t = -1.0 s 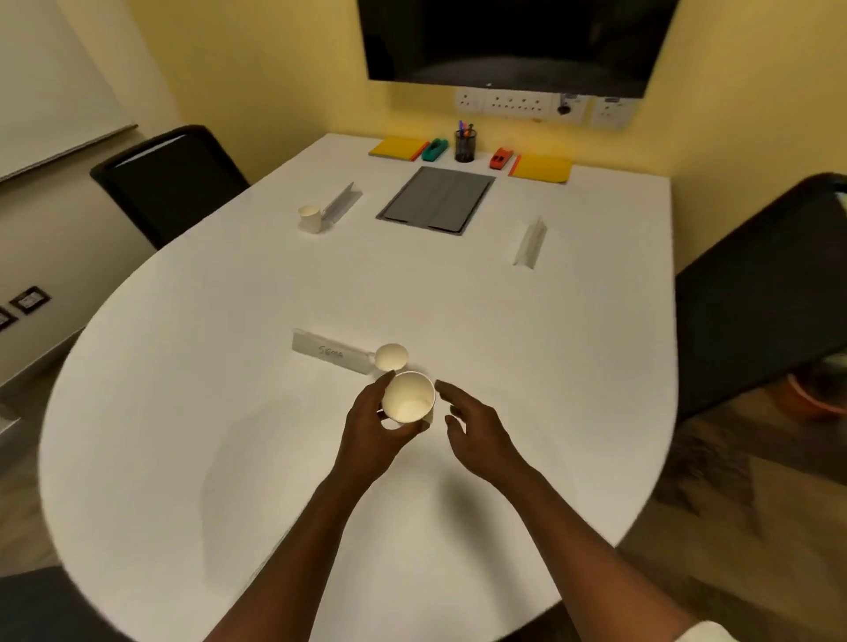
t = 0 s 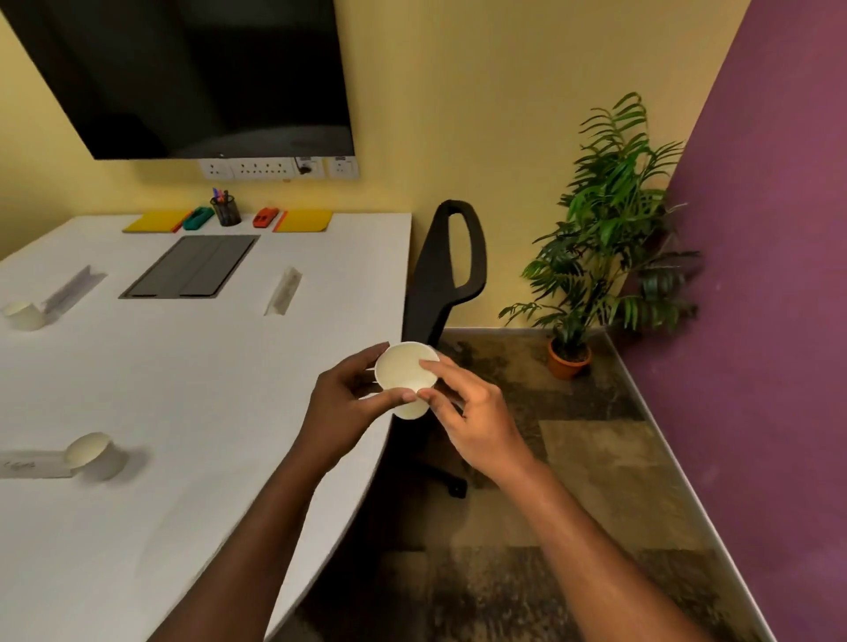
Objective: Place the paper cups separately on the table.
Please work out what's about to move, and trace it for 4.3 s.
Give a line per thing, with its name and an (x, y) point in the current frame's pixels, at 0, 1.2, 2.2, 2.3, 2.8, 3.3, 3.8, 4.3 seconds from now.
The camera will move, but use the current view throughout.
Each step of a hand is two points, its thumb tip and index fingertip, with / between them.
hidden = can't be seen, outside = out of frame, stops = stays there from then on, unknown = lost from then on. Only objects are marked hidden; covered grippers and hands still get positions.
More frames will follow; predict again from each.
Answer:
white paper cup: (408, 377) (521, 148) (418, 149) (406, 151) (353, 188) (319, 218) (302, 239) (297, 247)
left hand: (413, 395)/(394, 345) (534, 149)/(513, 128) (431, 143)/(399, 137) (417, 145)/(386, 139) (360, 187)/(334, 180) (335, 215)/(312, 223) (329, 228)/(307, 237) (322, 234)/(300, 243)
right hand: (422, 394)/(420, 360) (531, 156)/(520, 141) (425, 155)/(416, 147) (412, 156)/(403, 149) (361, 190)/(355, 187) (327, 220)/(324, 220) (311, 241)/(308, 240) (306, 249)/(303, 248)

